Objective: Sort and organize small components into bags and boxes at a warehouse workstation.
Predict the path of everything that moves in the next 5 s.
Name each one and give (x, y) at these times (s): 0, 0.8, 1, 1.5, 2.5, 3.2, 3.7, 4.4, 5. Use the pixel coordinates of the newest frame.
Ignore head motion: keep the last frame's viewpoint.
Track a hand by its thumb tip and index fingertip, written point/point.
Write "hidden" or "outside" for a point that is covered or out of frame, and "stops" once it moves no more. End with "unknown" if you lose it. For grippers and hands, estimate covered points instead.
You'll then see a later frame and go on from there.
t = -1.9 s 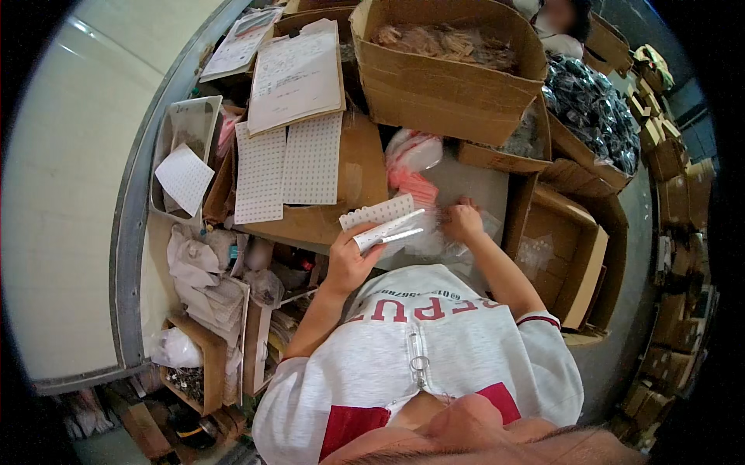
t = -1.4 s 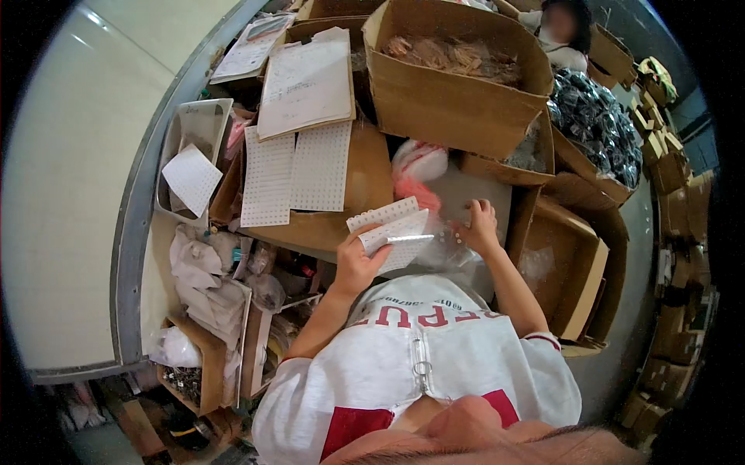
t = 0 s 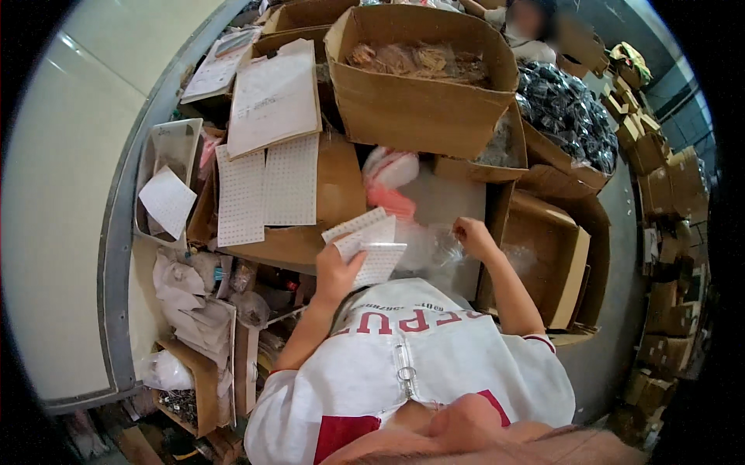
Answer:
white sticker sheets: (368, 244) (363, 241) (365, 239) (360, 241) (356, 241) (367, 234) (346, 239) (336, 245) (377, 243)
small clear plastic bag: (443, 246) (435, 242) (446, 241) (443, 246) (430, 244) (526, 251) (516, 263) stops
left hand: (363, 254)/(354, 238) (360, 252)/(352, 238) (362, 252)/(354, 238) (355, 252)/(347, 238) (351, 252)/(342, 238) (360, 244)/(354, 228) (343, 251)/(335, 237) (335, 256)/(324, 243) (376, 264)/(370, 248)
right hand: (459, 235)/(457, 229) (443, 234)/(444, 223) (425, 250)/(426, 244) (460, 233)/(464, 220) (442, 231)/(441, 221) (542, 229)/(546, 221) (434, 235)/(436, 225) (392, 222)/(397, 198) (430, 211)/(429, 199)

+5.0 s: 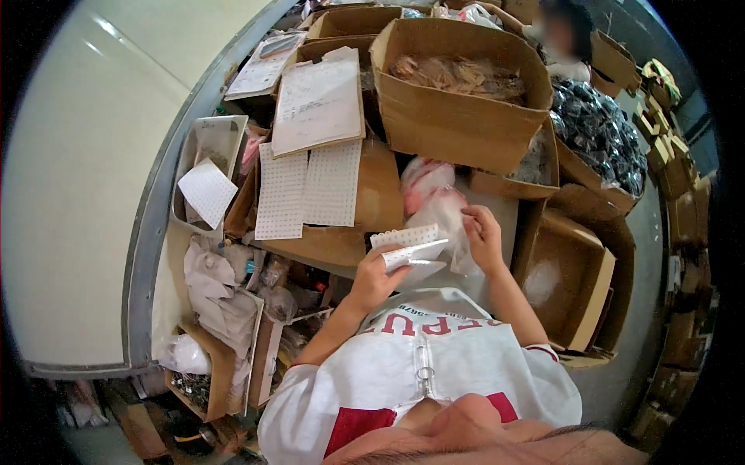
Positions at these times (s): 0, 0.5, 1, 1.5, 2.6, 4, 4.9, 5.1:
small clear plastic bag: hidden hidden hidden hidden (461, 242) (470, 246) stops
left hand: (408, 269)/(404, 254) (423, 271)/(415, 258) (424, 271)/(425, 251) (428, 273)/(429, 251) (395, 254)/(391, 237) (402, 258)/(398, 239) (405, 252)/(399, 239) (400, 250)/(396, 236)
right hand: (463, 223)/(463, 211) (424, 260)/(422, 252) (424, 257)/(426, 251) (433, 262)/(429, 254) (463, 243)/(467, 230) (455, 221)/(460, 215) (474, 234)/(477, 231) (486, 246)/(489, 241)

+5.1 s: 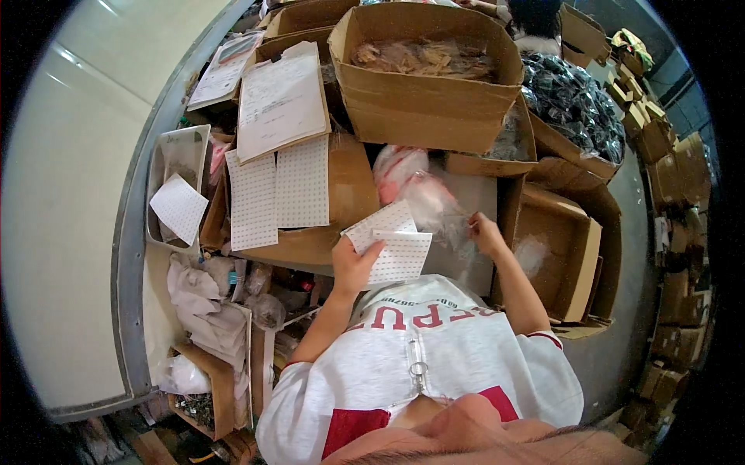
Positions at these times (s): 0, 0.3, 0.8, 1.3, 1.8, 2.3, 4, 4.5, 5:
white sticker sheets: (392, 241) (389, 241) (385, 242) (404, 241) (421, 258) (399, 244) (388, 244) (388, 243) (394, 243)
small clear plastic bag: (456, 232) (458, 233) (459, 236) (461, 238) (464, 236) (467, 235) (469, 238) (449, 227) (533, 240)
left hand: (380, 244)/(374, 230) (375, 244)/(369, 232) (375, 246)/(369, 233) (398, 264)/(398, 250) (406, 277)/(415, 266) (394, 268)/(396, 252) (383, 264)/(381, 250) (384, 264)/(383, 249) (390, 264)/(390, 249)
right hand: (468, 228)/(470, 222) (472, 235)/(477, 221) (459, 222)/(461, 213) (439, 206)/(442, 201) (414, 242)/(408, 234) (480, 218)/(478, 208) (476, 229)/(480, 218) (457, 222)/(465, 211) (543, 226)/(551, 212)

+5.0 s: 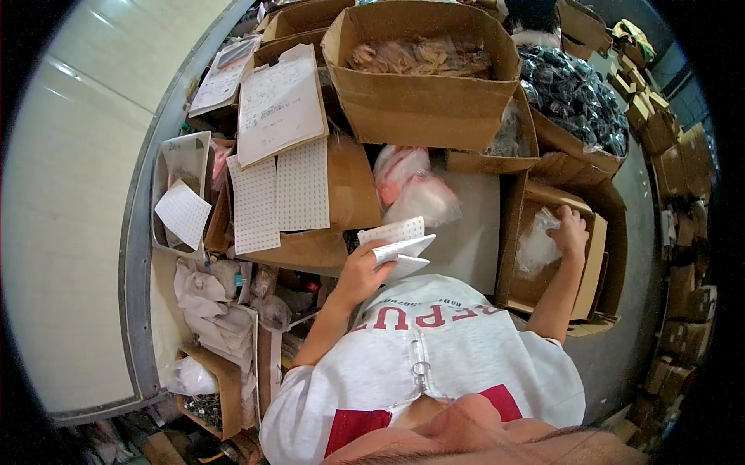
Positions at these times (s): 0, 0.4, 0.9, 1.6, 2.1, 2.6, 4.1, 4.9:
white sticker sheets: (397, 243) (398, 235) (400, 234) (405, 235) (406, 236) (396, 243) (411, 250) (392, 238)
small clear plastic bag: (539, 238) (533, 255) (533, 255) (533, 255) (533, 255) (533, 255) (533, 255) hidden
small clear plastic bag: hidden hidden hidden hidden hidden (444, 209) (451, 217) (525, 247)
left hand: (394, 264)/(393, 250) (409, 257)/(404, 238) (408, 255)/(404, 237) (410, 261)/(410, 248) (408, 261)/(409, 246) (395, 265)/(392, 252) (405, 272)/(408, 261) (388, 256)/(385, 240)
right hand: (549, 224)/(557, 210) (417, 256)/(419, 243) (414, 254)/(416, 246) (416, 260)/(415, 244) (420, 250)/(423, 240) (454, 214)/(458, 200) (450, 225)/(458, 215) (518, 208)/(523, 196)

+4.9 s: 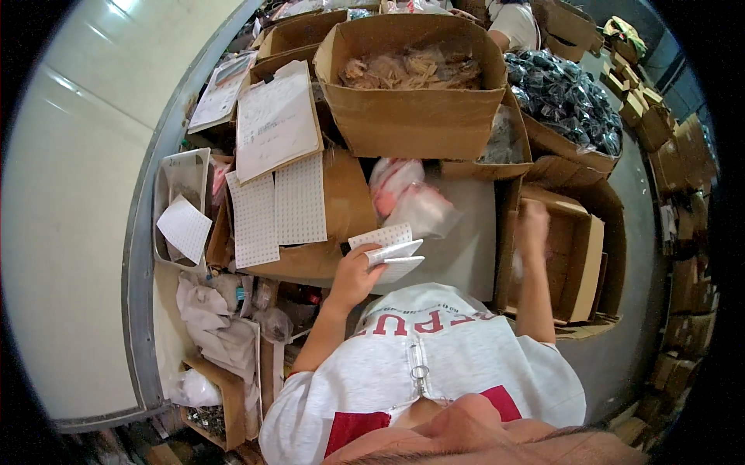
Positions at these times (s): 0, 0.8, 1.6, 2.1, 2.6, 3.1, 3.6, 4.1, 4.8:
white sticker sheets: (388, 250) (371, 252) (398, 251) (397, 259) (398, 260) (400, 265) (386, 247) (383, 246) (388, 258)
stack of clear red-striped bags: (420, 210) (421, 224) (414, 228) stops
left hand: (385, 267)/(382, 252) (369, 269)/(363, 257) (385, 259)/(378, 235) (386, 253)/(380, 237) (386, 252)/(383, 236) (390, 252)/(385, 238) (375, 244)/(367, 230) (374, 249)/(366, 233) (374, 251)/(366, 236)
right hand: (513, 215)/(518, 203) (442, 249)/(441, 222) (426, 251)/(429, 244) (425, 255)/(427, 247) (427, 248)/(428, 241) (440, 263)/(434, 259) (471, 233)/(469, 224) (458, 240)/(459, 239) (421, 251)/(425, 236)

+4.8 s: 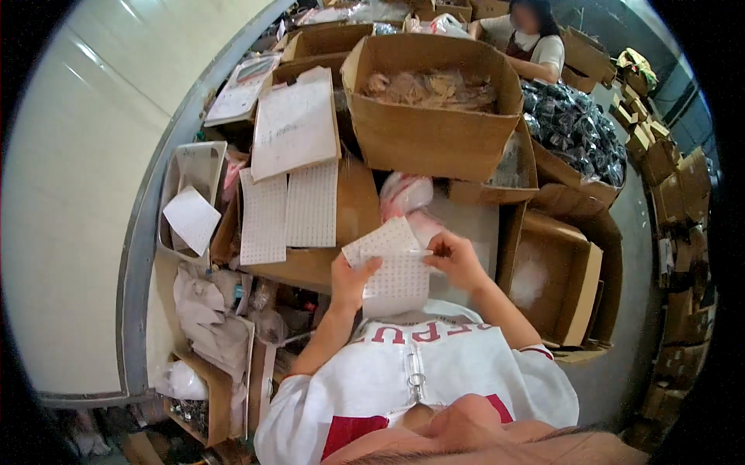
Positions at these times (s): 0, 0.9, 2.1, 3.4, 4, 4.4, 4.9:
white sticker sheets: (391, 267) (383, 254) (403, 264) (403, 269) (400, 267) (400, 264) (415, 269)
small clear plastic bag: hidden (461, 256) hidden (464, 257) (468, 260) (470, 257) (471, 268)
left hand: (379, 259)/(372, 244) (373, 259)/(366, 242) (398, 283)/(393, 259) (392, 273)/(389, 257) (390, 272)/(387, 256) (392, 276)/(388, 261) (408, 295)/(412, 280)
right hand: (424, 263)/(429, 248) (448, 232)/(451, 232) (427, 268)/(431, 261) (479, 253)/(476, 243) (462, 248)/(461, 239) (456, 242)/(458, 239) (430, 253)/(430, 241)

